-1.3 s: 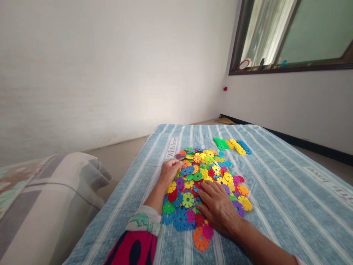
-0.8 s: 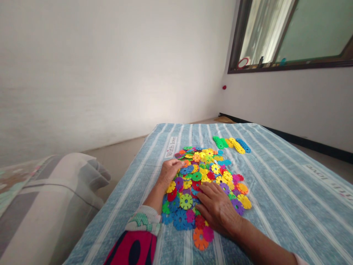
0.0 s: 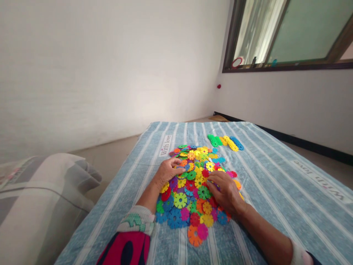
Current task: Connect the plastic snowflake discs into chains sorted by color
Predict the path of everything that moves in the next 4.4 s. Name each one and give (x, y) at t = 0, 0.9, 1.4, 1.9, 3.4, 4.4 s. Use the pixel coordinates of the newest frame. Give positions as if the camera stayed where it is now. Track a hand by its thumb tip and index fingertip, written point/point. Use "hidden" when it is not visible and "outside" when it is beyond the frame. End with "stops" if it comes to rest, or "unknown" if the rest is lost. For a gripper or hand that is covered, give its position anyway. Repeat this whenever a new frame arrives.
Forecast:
green snowflake disc: (204, 193) (204, 193) (204, 193) (204, 193) (211, 191) (215, 179)
left hand: (185, 170)/(182, 164) (182, 167)/(180, 163) (181, 166)/(180, 163) (181, 166)/(180, 164) (181, 165)/(180, 163) (180, 163)/(179, 161)
right hand: (207, 183)/(206, 185) (215, 173)/(218, 178) (214, 187)/(212, 187) (214, 189)/(217, 193) (212, 192)/(214, 190) (214, 184)/(211, 186)

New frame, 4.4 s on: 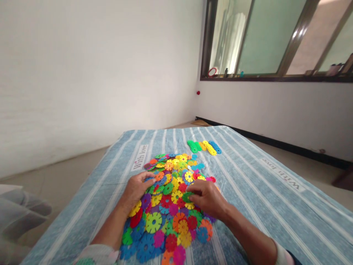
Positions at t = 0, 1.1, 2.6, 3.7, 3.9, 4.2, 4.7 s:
green snowflake disc: (188, 197) (195, 150) stops
right hand: (193, 198)/(190, 201) (198, 153)/(196, 149) (191, 161)/(194, 163) (200, 180)/(196, 178) (197, 182)/(193, 179) (211, 176)/(206, 175) unknown

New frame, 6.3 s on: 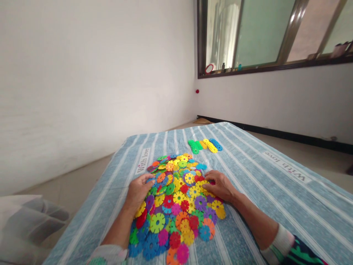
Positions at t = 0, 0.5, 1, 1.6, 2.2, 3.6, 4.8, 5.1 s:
right hand: (204, 186)/(202, 185) (206, 185)/(205, 187) (207, 182)/(209, 187) (213, 197)/(207, 189) (205, 186)/(206, 187) (209, 181)/(210, 181) (200, 177)/(200, 174) (201, 178)/(202, 173)

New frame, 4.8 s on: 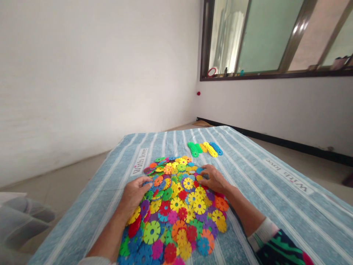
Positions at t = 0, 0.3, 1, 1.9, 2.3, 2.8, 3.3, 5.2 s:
small yellow snowflake disc: hidden (204, 178) (213, 173) (205, 149) stops
right hand: (199, 183)/(199, 179) (200, 183)/(201, 178) (214, 175)/(214, 173) (206, 152)/(205, 151) (207, 152)/(204, 149) (207, 157)/(206, 157) (213, 190)/(214, 195) unknown

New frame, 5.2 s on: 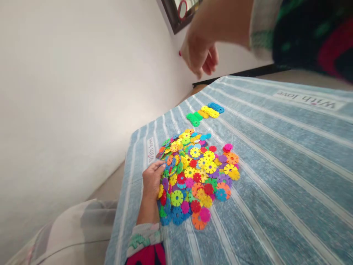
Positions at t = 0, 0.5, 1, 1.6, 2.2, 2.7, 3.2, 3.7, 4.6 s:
small yellow snowflake disc: hidden hidden hidden hidden hidden (210, 151) (210, 146) (203, 113) (202, 115)

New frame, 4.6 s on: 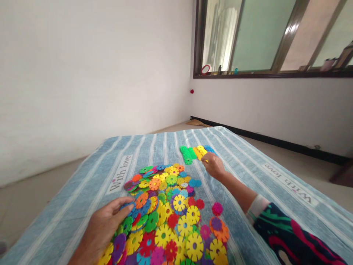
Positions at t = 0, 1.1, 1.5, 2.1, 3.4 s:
right hand: (204, 161)/(201, 162) (202, 232)/(202, 225) (192, 261)/(199, 239) (193, 255)/(201, 241) (196, 242)/(205, 240)

